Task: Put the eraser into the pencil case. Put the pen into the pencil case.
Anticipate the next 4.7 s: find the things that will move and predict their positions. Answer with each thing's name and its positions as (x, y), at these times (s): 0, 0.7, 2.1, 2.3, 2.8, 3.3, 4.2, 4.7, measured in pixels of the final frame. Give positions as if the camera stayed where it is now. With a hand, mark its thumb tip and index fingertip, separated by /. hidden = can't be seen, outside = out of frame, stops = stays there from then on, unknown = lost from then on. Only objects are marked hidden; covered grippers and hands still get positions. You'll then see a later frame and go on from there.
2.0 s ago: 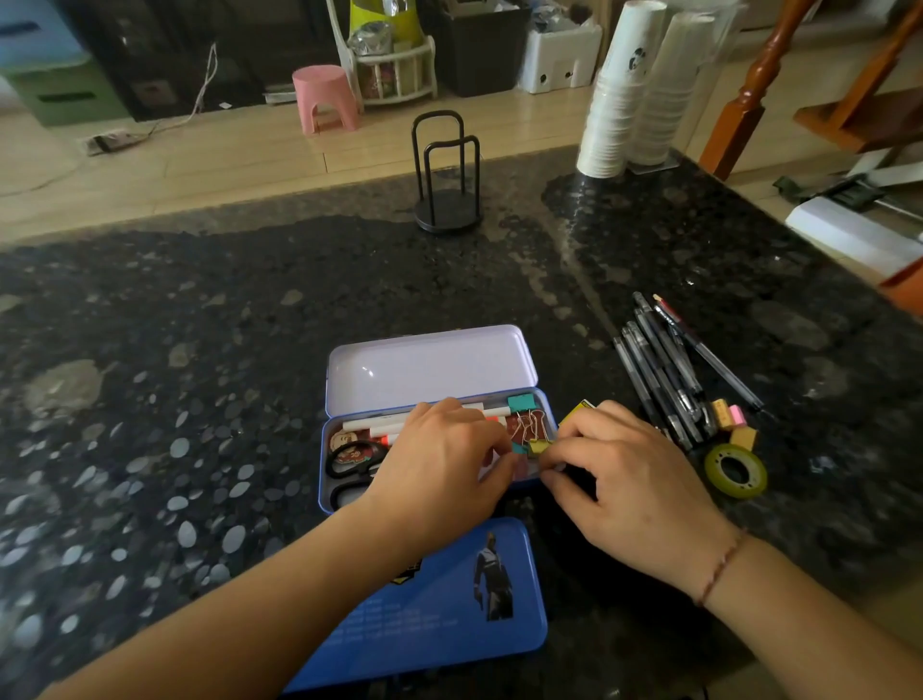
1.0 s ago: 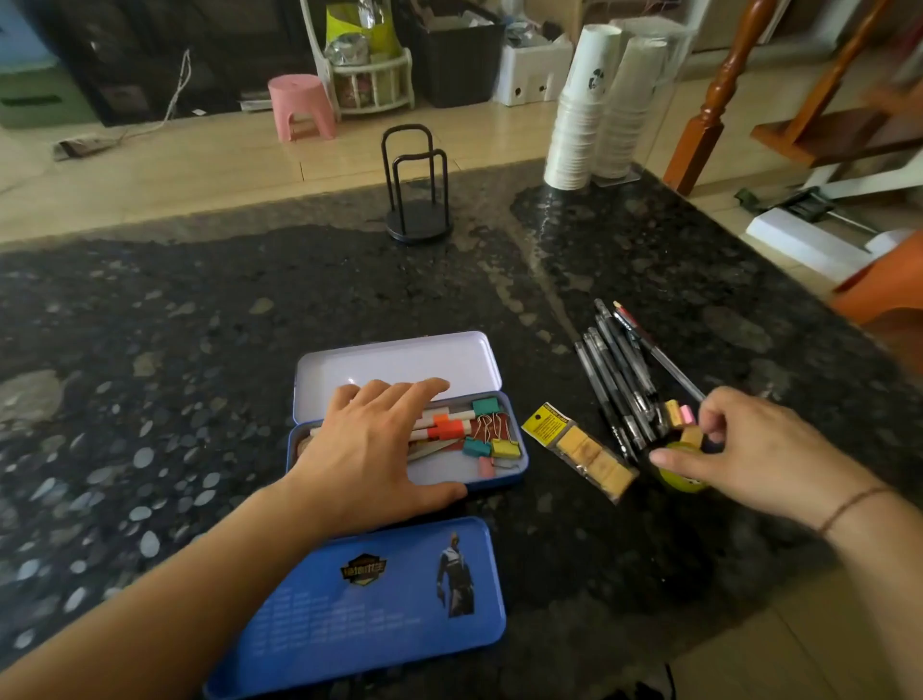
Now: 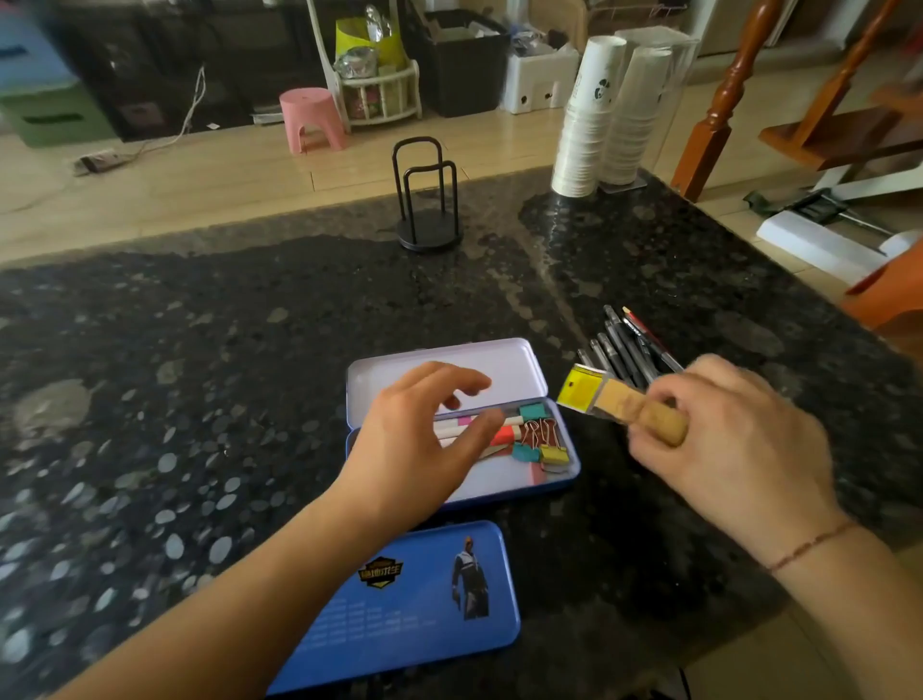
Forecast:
blue tin pencil case with hinged lid: (459, 421) (459, 421) (454, 421) (458, 420) (477, 422) stops
blue inner tray: (387, 606) (387, 606) (387, 606) (387, 606) (395, 606) (461, 628) (574, 593) (574, 591)
yellow eraser in plastic packet: (623, 404) (488, 449) (478, 479) (504, 480) stops
black gel pen: (656, 343) (656, 343) (656, 343) (656, 343) (680, 365) (676, 360) (559, 545) (559, 545)
left hand: (503, 416)/(492, 375) (467, 437)/(472, 415) (456, 517)/(456, 450) (458, 515)/(458, 449) (415, 626)/(408, 507) outside/(433, 571) (540, 650)/(527, 555) (533, 629)/(514, 537)
right hand: (626, 432)/(646, 416) (522, 445)/(514, 420) (507, 479)/(500, 453) (614, 399)/(611, 383) (692, 417)/(702, 416) (688, 379)/(691, 381) (663, 403)/(665, 397) (650, 373)/(662, 392)

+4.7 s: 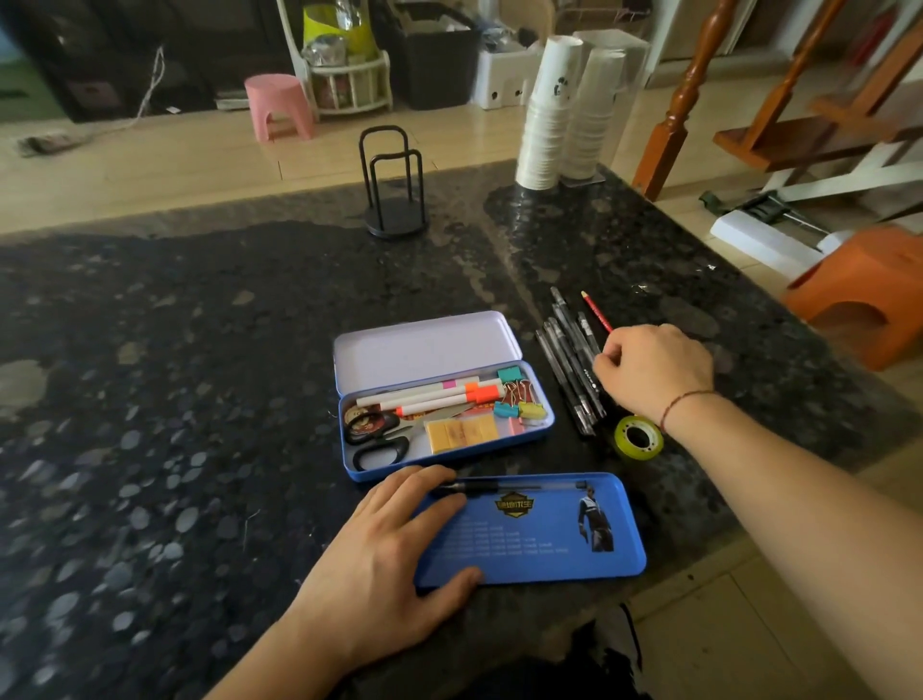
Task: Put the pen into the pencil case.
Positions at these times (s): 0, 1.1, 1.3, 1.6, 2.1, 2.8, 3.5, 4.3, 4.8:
black gel pen: hidden hidden hidden (595, 362) (490, 473) (489, 504) (487, 496) (500, 497) (500, 497)
black gel pen: hidden hidden hidden hidden hidden hidden hidden (600, 333) (637, 302)
left hand: (486, 574)/(472, 497) (448, 532)/(450, 494) (450, 535)/(452, 496) (448, 531)/(451, 496) (441, 531)/(436, 457) (434, 524)/(444, 496) (434, 523)/(444, 489) (434, 514)/(449, 486) (432, 518)/(440, 469)
right hand: (599, 350)/(609, 367) (598, 357)/(604, 368) (595, 358)/(611, 377) (602, 354)/(615, 379) (532, 491)/(536, 491) (517, 493)/(523, 487) (515, 501)/(521, 482) (586, 360)/(606, 384) (727, 332)/(724, 317)

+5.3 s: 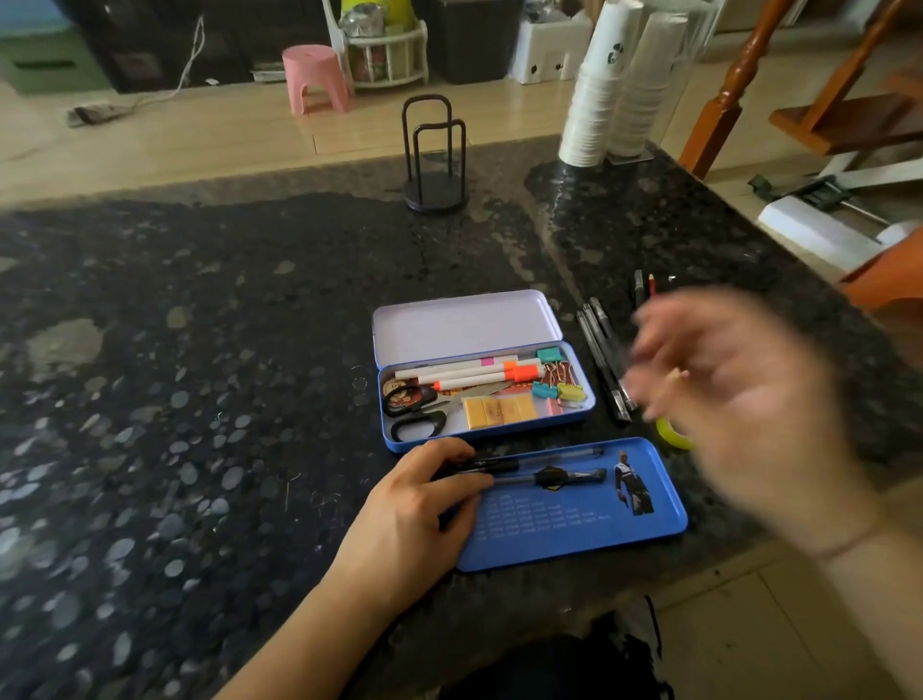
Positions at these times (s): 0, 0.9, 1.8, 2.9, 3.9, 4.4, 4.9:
black gel pen: (620, 351) (511, 487) (532, 483) stops
black gel pen: (603, 365) (603, 365) (584, 469) (535, 495) stops
black gel pen: (607, 346) (607, 346) (607, 346) (588, 341) (518, 523) (482, 503) (530, 506)
left hand: (477, 498)/(494, 475) (475, 498)/(480, 480) (471, 499)/(464, 493) (483, 506)/(477, 486) (481, 507)/(475, 488) (473, 523)/(484, 485) (495, 524)/(490, 481)
right hand: (633, 373)/(637, 317) (511, 461)/(528, 439) (688, 459)/(670, 452) (613, 369)/(631, 373) (510, 527)/(504, 521) (473, 514)/(499, 492) (599, 331)/(622, 328)

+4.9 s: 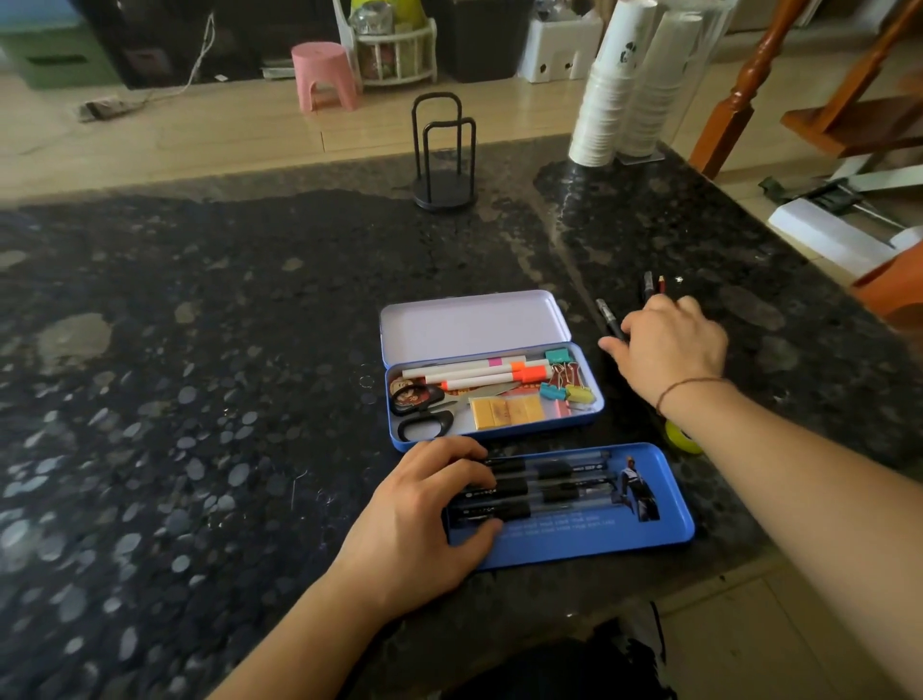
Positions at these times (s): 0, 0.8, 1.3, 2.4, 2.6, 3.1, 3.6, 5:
black gel pen: (613, 323) (573, 513) (539, 514) (551, 519) stops
black gel pen: (649, 286) (649, 286) (649, 286) (614, 491) (585, 539) (537, 531) (554, 535) (554, 535)
left hand: (501, 525)/(497, 482) (480, 491)/(489, 480) (501, 533)/(499, 490) (498, 519)/(493, 504) (497, 519)/(492, 502) (513, 549)/(505, 502) (512, 547)/(506, 514) (527, 577)/(533, 492)
right hand: (607, 332)/(631, 329) (618, 495)/(605, 479) (581, 536)/(596, 520) (691, 524)/(685, 499) (657, 541)/(661, 530) (602, 539)/(624, 527) (677, 366)/(687, 368) (687, 437)/(716, 420)

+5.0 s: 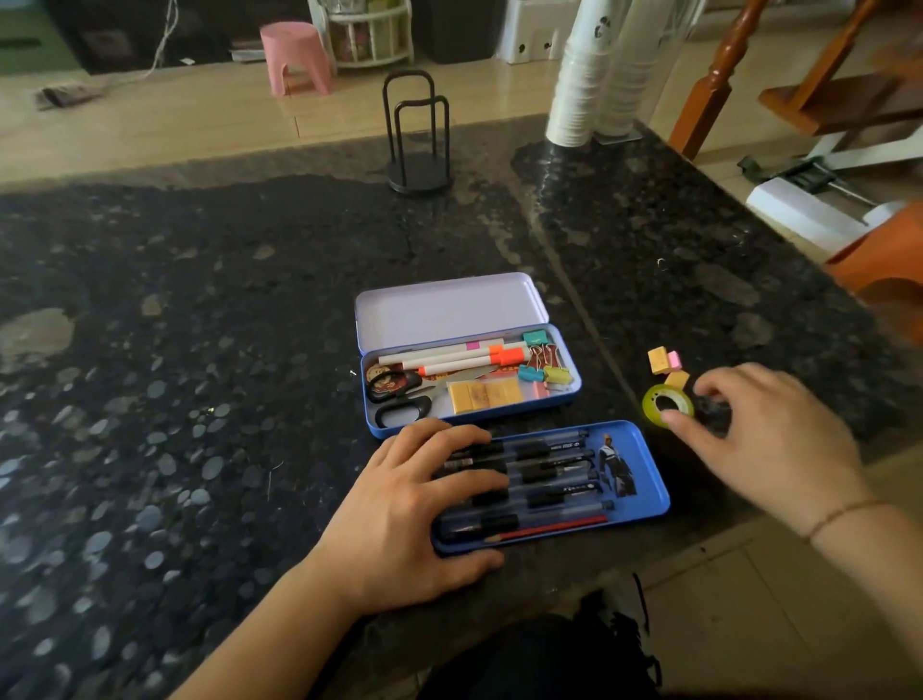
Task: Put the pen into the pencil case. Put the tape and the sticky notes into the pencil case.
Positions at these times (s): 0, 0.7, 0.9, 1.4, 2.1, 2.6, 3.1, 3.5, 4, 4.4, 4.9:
yellow tape roll: (668, 406) (629, 447) (624, 450) stops
small yellow block: (676, 380) (676, 380) (676, 380) (676, 380) (676, 380) (676, 380) (676, 380) (676, 380) (696, 396) (625, 478) (617, 484)
left hand: (505, 557)/(510, 474) (500, 557)/(508, 506) (497, 541)/(500, 507) (499, 556)/(510, 516) (497, 552)/(510, 500) (502, 547)/(503, 494) (480, 510)/(487, 494) (511, 556)/(510, 474) (505, 546)/(508, 470) (591, 547)/(608, 504) (599, 542)/(612, 504)
right hand: (662, 413)/(690, 395) (637, 476)/(638, 442) (632, 482)/(634, 462) (634, 506)/(640, 506) (612, 478)/(611, 462) (596, 471)/(592, 436) (608, 502)/(617, 498) (677, 412)/(709, 381) (707, 381)/(697, 383) (634, 467)/(626, 456) (628, 503)/(632, 492)

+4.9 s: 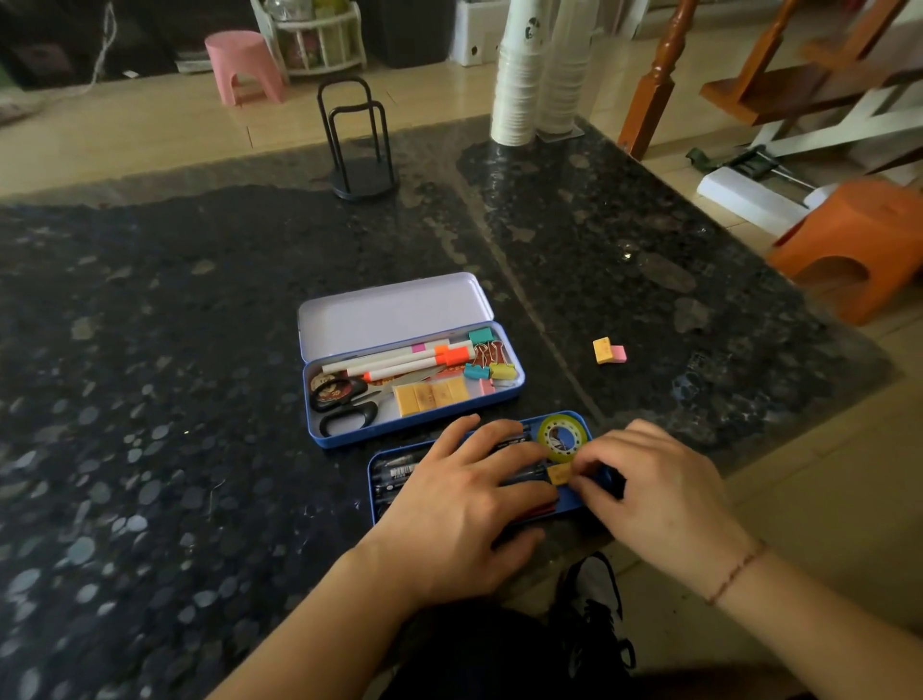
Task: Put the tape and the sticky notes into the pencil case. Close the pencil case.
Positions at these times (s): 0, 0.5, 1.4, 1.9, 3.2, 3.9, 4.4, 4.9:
blue inner tray: (487, 478) (491, 477) (491, 477) (493, 481) (495, 479) (481, 472) (409, 372) (415, 379)
small yellow block: (603, 349) (601, 349) (595, 480) stops
small pink block: (619, 354) (619, 354) (619, 354) (619, 354) (578, 499) (488, 381) stops
left hand: (542, 532)/(556, 493) (561, 537)/(564, 490) (578, 544)/(576, 481) (573, 544)/(577, 485) (553, 529)/(541, 428) (405, 554)/(396, 420) (340, 437)/(321, 334) (348, 441)/(317, 328)
right hand: (573, 492)/(574, 480) (588, 358)/(597, 331) (593, 471)/(585, 469) (609, 375)/(601, 332) (573, 488)/(562, 433) (561, 519)/(532, 385) (480, 399)/(454, 290) (478, 396)/(462, 297)

